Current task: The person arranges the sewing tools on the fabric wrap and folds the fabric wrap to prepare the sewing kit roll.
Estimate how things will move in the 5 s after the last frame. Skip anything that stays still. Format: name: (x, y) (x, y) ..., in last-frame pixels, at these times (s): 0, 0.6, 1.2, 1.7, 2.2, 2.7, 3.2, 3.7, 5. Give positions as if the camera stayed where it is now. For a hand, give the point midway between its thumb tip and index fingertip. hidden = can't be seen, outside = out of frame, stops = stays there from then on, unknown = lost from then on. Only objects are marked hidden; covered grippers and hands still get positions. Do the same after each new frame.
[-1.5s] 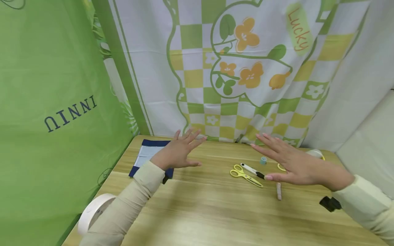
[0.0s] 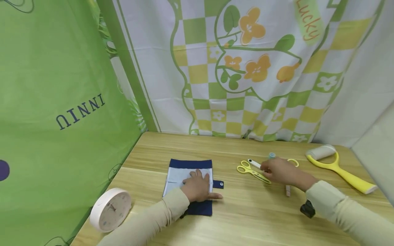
navy and light blue fabric wrap: (188, 185) (197, 197) (218, 208) (221, 207) (222, 204) (223, 196) stops
yellow scissors: (252, 172) (243, 168) (248, 178) (231, 167) (205, 172) (206, 170) (206, 188) stops
left hand: (216, 183) (197, 191) (218, 201) (205, 200) (203, 195) (205, 189) (205, 189) (207, 186) (211, 193)
right hand: (263, 173) (249, 167) (245, 173) (230, 153) (205, 159) (207, 161) (211, 175) (209, 181) (275, 154)

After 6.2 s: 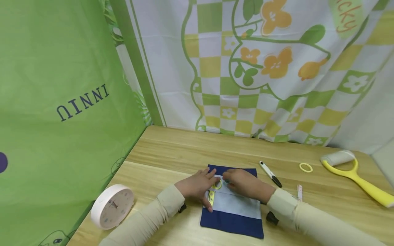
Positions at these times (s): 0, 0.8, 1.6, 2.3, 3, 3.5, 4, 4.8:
right hand: (228, 183) (226, 187) (226, 185) (224, 185) (225, 185) (225, 187) (257, 169) (300, 187)

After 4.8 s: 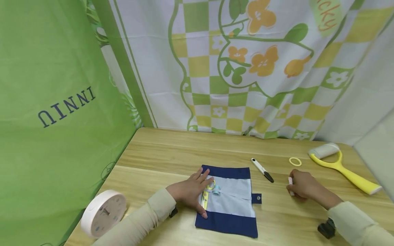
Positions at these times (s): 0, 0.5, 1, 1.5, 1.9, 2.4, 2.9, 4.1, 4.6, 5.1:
small pink tube: (291, 186) (293, 187) (236, 169) (234, 181) (234, 184) (234, 185) (234, 185) (231, 192) stops
right hand: (290, 181) (290, 178) (238, 163) (233, 175) (235, 180) (235, 181) (234, 182) (231, 186) (232, 185) unknown

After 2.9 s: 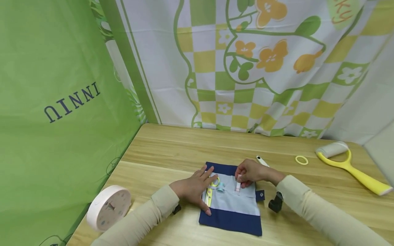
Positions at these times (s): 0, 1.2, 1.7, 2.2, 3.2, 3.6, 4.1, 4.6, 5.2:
small pink tube: (238, 183) (235, 190) stops
white and black thread snips: (263, 163) (263, 163) (263, 163) (263, 163) (243, 161) (229, 169) (229, 176) (228, 185) (228, 192)

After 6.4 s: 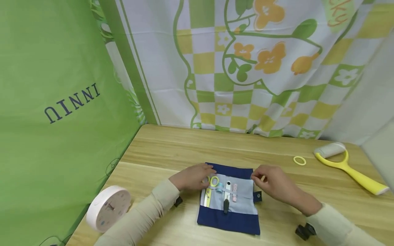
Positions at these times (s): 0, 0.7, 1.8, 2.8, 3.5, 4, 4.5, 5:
navy and light blue fabric wrap: (229, 197) (229, 197) (239, 185) (241, 190) (239, 194) (238, 193) (239, 194) (237, 185)
left hand: (215, 177) (212, 174) (215, 199) (216, 202) (219, 191) (217, 199) (215, 196) (215, 172)
right hand: (252, 181) (246, 245) (266, 210) (275, 214) (271, 203) (265, 205) (268, 207) (264, 184)

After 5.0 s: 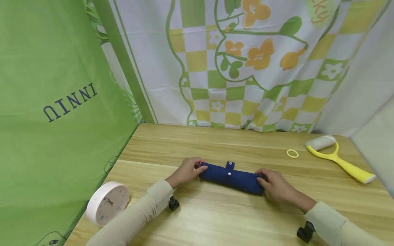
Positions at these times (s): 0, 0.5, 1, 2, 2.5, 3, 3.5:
left hand: (210, 167) (208, 166) (212, 162) (230, 171) stops
right hand: (257, 176) (253, 175) (254, 169) (233, 164) (232, 161) (231, 165) (232, 165)

